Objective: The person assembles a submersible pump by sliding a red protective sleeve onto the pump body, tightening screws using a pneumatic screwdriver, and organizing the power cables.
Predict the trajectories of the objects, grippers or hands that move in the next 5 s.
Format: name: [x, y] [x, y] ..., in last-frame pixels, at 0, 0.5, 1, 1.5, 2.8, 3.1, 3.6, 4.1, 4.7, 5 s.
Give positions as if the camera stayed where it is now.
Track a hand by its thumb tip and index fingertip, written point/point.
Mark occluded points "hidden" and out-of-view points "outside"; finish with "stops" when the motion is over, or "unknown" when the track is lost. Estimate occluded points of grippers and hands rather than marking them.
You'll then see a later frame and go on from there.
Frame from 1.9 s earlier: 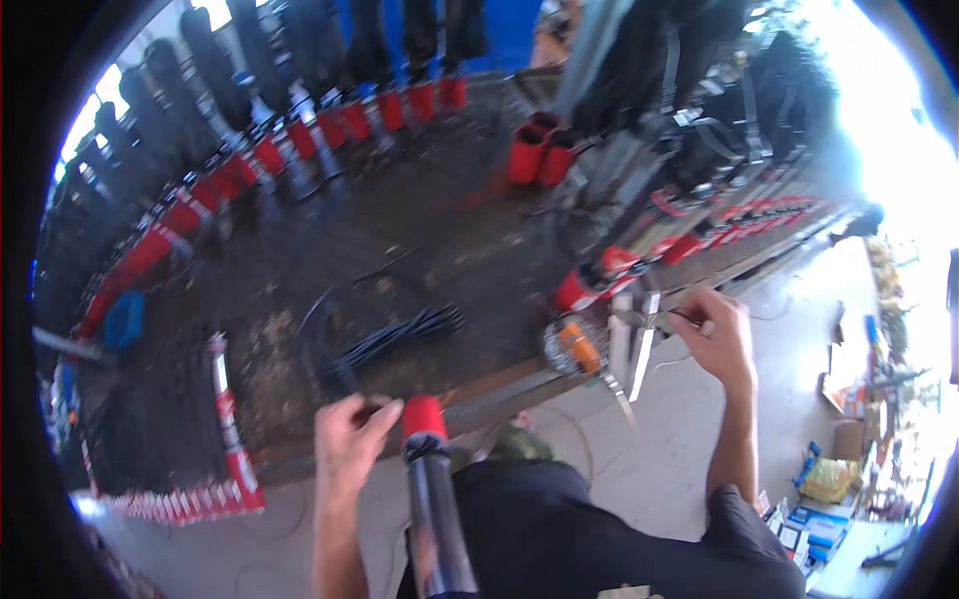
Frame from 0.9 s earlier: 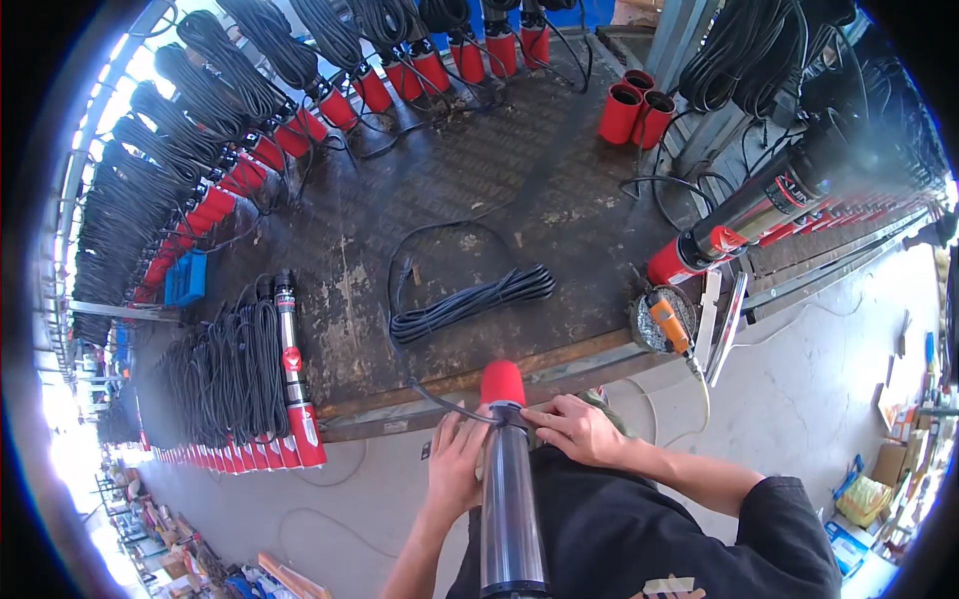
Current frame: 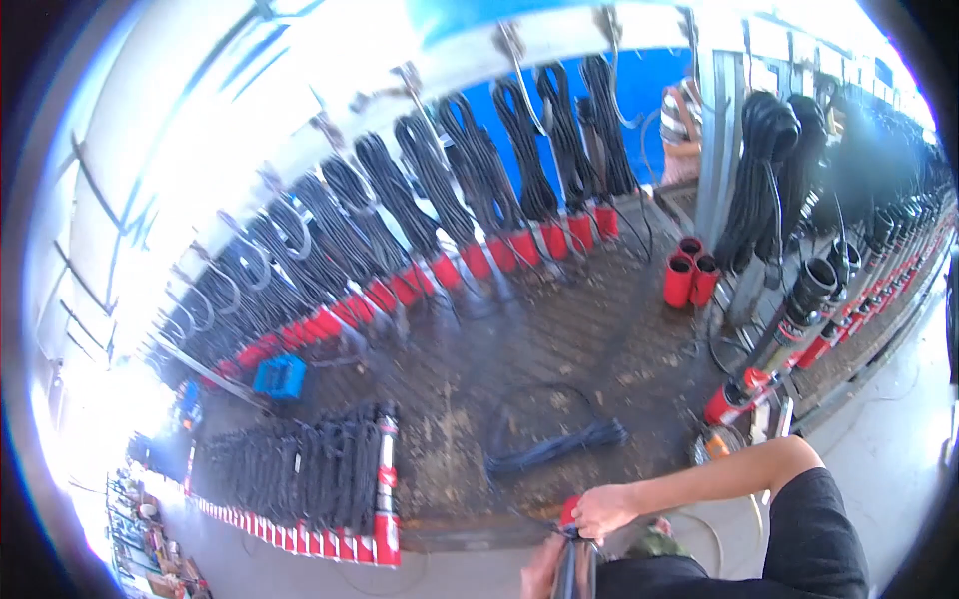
steel submersible pump with red sleeve: [575, 557] [497, 488] [581, 454] [582, 450] [587, 453] [587, 455] [590, 457] [589, 453] [591, 395] [590, 416]
orange pneumatic screwdriver: [716, 446] [716, 446] [716, 446] [716, 446] [716, 446] [716, 446] [716, 446] [716, 446] [757, 460] [789, 464]
left hand: [577, 551]/[566, 530] [540, 511]/[534, 501] [575, 472]/[573, 483] [585, 483]/[581, 482] [606, 483]/[585, 476] [608, 481]/[586, 474] [608, 480]/[587, 473] [608, 482]/[590, 472] [603, 479]/[599, 476] [594, 475]/[595, 472]
right hand: [603, 537]/[591, 528] [549, 519]/[537, 484] [576, 486]/[605, 467] [587, 479]/[587, 477] [652, 467]/[659, 457] [723, 471]/[720, 465] [649, 471]/[651, 466] [622, 464]/[620, 464] [737, 433]/[727, 434] [709, 420]/[726, 404]

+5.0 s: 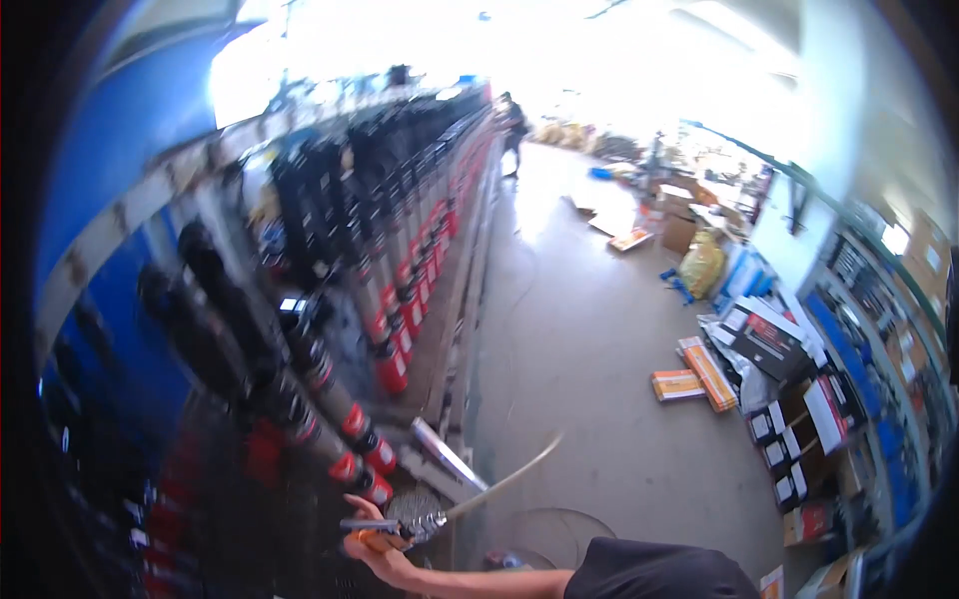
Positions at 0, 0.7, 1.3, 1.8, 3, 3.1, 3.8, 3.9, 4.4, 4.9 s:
orange pneumatic screwdriver: [381, 536] outside outside outside hidden hidden hidden hidden [445, 542] outside
left hand: outside outside outside outside [405, 532]/[395, 526] [413, 516]/[409, 510] [398, 509]/[398, 509] [388, 513]/[396, 515] [353, 574]/[368, 578] outside
right hand: [350, 539]/[347, 516] outside outside/[361, 598] outside/[360, 598] [433, 579]/[429, 572] [446, 575]/[444, 571] [430, 540]/[431, 535] [423, 539]/[425, 533] [376, 550]/[377, 546] outside/[369, 596]

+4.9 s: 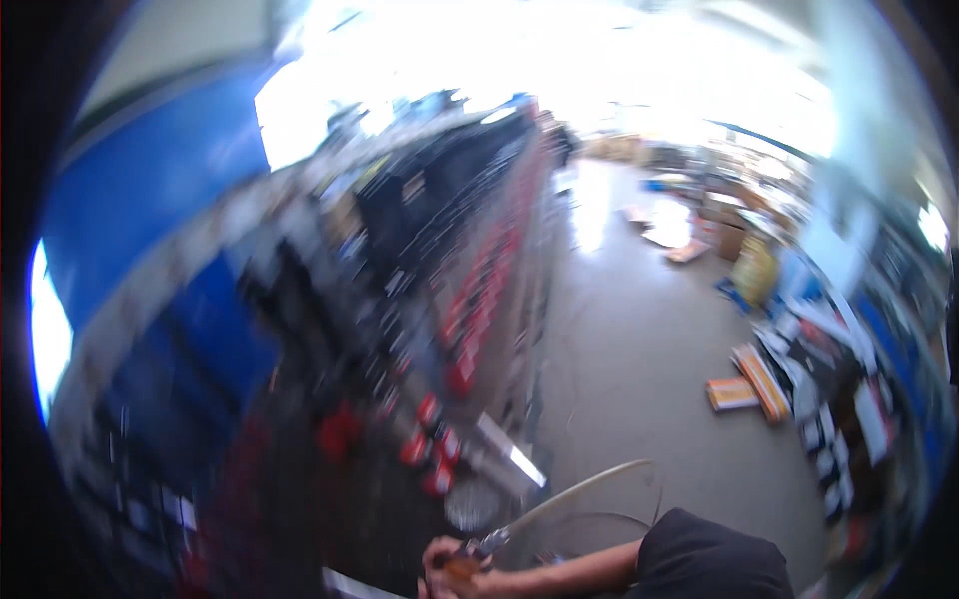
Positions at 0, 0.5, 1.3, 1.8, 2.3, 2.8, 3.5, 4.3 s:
steel submersible pump with red sleeve: [360, 586] outside outside outside outside outside outside outside
orange pneumatic screwdriver: [460, 565] [476, 593] [448, 594] [421, 588] [445, 589] [442, 583] [447, 574] [367, 582]
left hand: [425, 584]/[436, 585] outside outside outside outside outside outside outside
right hand: [440, 583]/[433, 567] outside outside outside/[407, 598] outside [431, 597]/[422, 593] [437, 583]/[432, 577] [358, 596]/[350, 588]

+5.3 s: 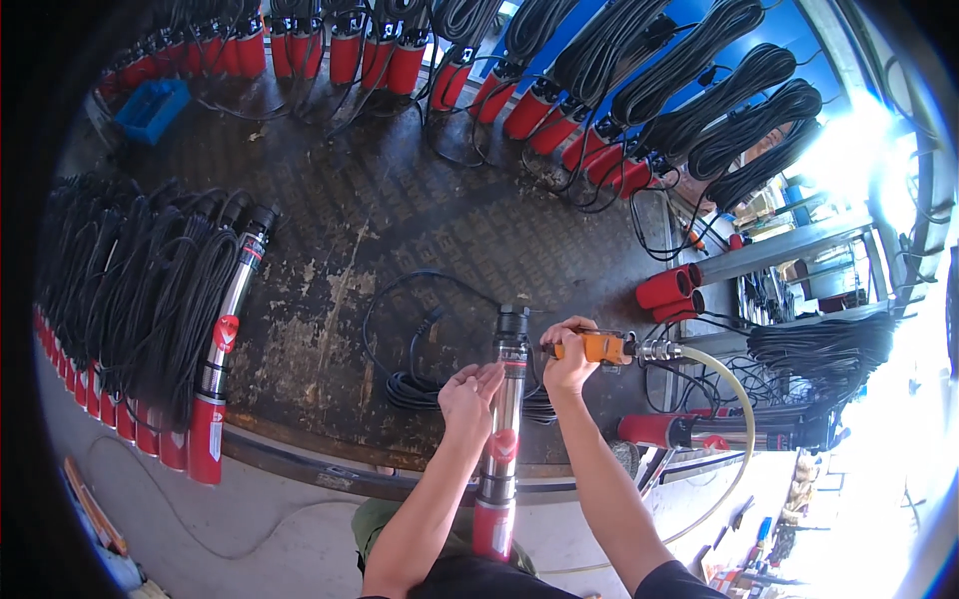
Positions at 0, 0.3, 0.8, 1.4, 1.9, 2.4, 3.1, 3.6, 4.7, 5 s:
steel submersible pump with red sleeve: [505, 430] [505, 430] [505, 430] [505, 430] [505, 430] [513, 432] [475, 438] [423, 425] [430, 442] [466, 443]
orange pneumatic screwdriver: [599, 347] [599, 349] [634, 380] [622, 371] [597, 338] [587, 342] [560, 474] [573, 452] stops
coiled black power cable: [444, 397] [444, 397] [444, 397] [444, 397] [444, 397] [444, 397] [444, 397] [492, 392] [475, 387] [475, 387]
left hand: [471, 375]/[476, 367] [483, 356]/[489, 362] [522, 361]/[527, 365] [525, 347]/[530, 357] [525, 361]/[537, 364] [528, 480]/[490, 448] [488, 477]/[451, 450] [445, 472]/[405, 440] [449, 463]/[423, 435] [467, 457]/[451, 439]
right hand: [564, 332]/[567, 326] [567, 337]/[571, 326] [595, 363]/[597, 346] [583, 353]/[587, 336] [559, 329]/[564, 316] [556, 331]/[559, 321] [575, 459]/[543, 452] [458, 378]/[446, 394] [519, 503]/[522, 493] [640, 474]/[642, 478]

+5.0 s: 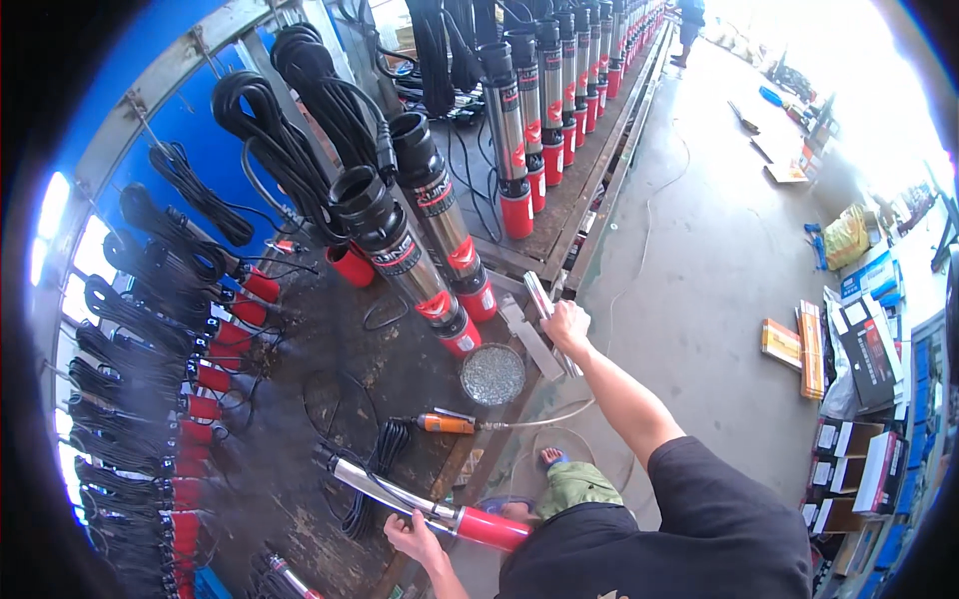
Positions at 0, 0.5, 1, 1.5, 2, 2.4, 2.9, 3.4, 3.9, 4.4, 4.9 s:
steel submersible pump with red sleeve: [412, 503] [403, 503] [419, 505] [411, 505] [410, 502] [410, 502] [410, 502] [405, 483] [390, 490] [404, 483] [404, 486]
long metal cable guard strip: hidden hidden hidden [543, 315] [485, 404] [487, 509] [449, 451] [385, 439] [335, 452] [327, 450] [382, 475]
thin shiny metal strip: hidden [561, 287] [619, 397] [619, 397] [619, 397] [619, 397] [619, 397] hidden hidden hidden hidden
left hand: [414, 512]/[397, 517] [422, 506]/[413, 504] [433, 514]/[418, 512] [431, 496]/[414, 492] [448, 481]/[439, 469] [456, 476]/[456, 473] [368, 435]/[363, 440] [338, 426]/[335, 429] [303, 432]/[320, 435] stops
right hand: [548, 319]/[558, 314] [552, 315]/[563, 310] [597, 305]/[599, 309] [545, 335]/[557, 332] [520, 434]/[526, 420] [450, 477]/[444, 461] [468, 487]/[480, 477] [398, 474]/[403, 466] [358, 479]/[364, 464] [348, 468]/[351, 454] [403, 491]/[394, 471]

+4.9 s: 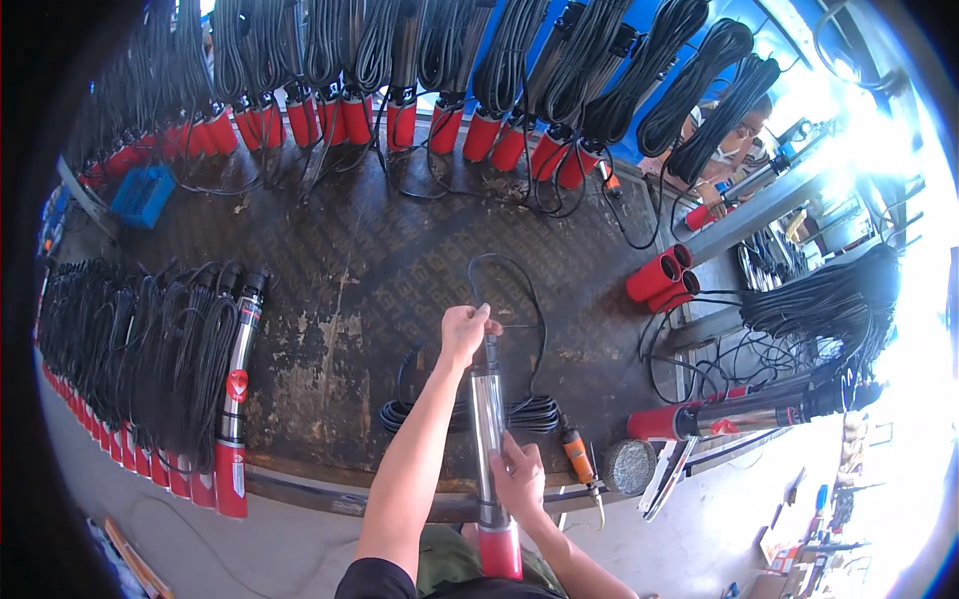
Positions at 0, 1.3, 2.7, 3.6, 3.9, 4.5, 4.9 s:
orange pneumatic screwdriver: [578, 457] [578, 457] [578, 457] [578, 457] [568, 445] [618, 430] [596, 371]
left hand: [487, 304]/[490, 323] [484, 397]/[454, 386] [500, 398]/[471, 372] [494, 398]/[470, 369] [489, 399]/[466, 368] [505, 392]/[480, 361] [496, 400]/[472, 371]
right hand: [495, 455]/[506, 433] [620, 472]/[618, 468] [492, 362]/[497, 359] [517, 381]/[511, 388] [578, 436]/[560, 433] [580, 397]/[582, 380] [554, 345]/[562, 331]

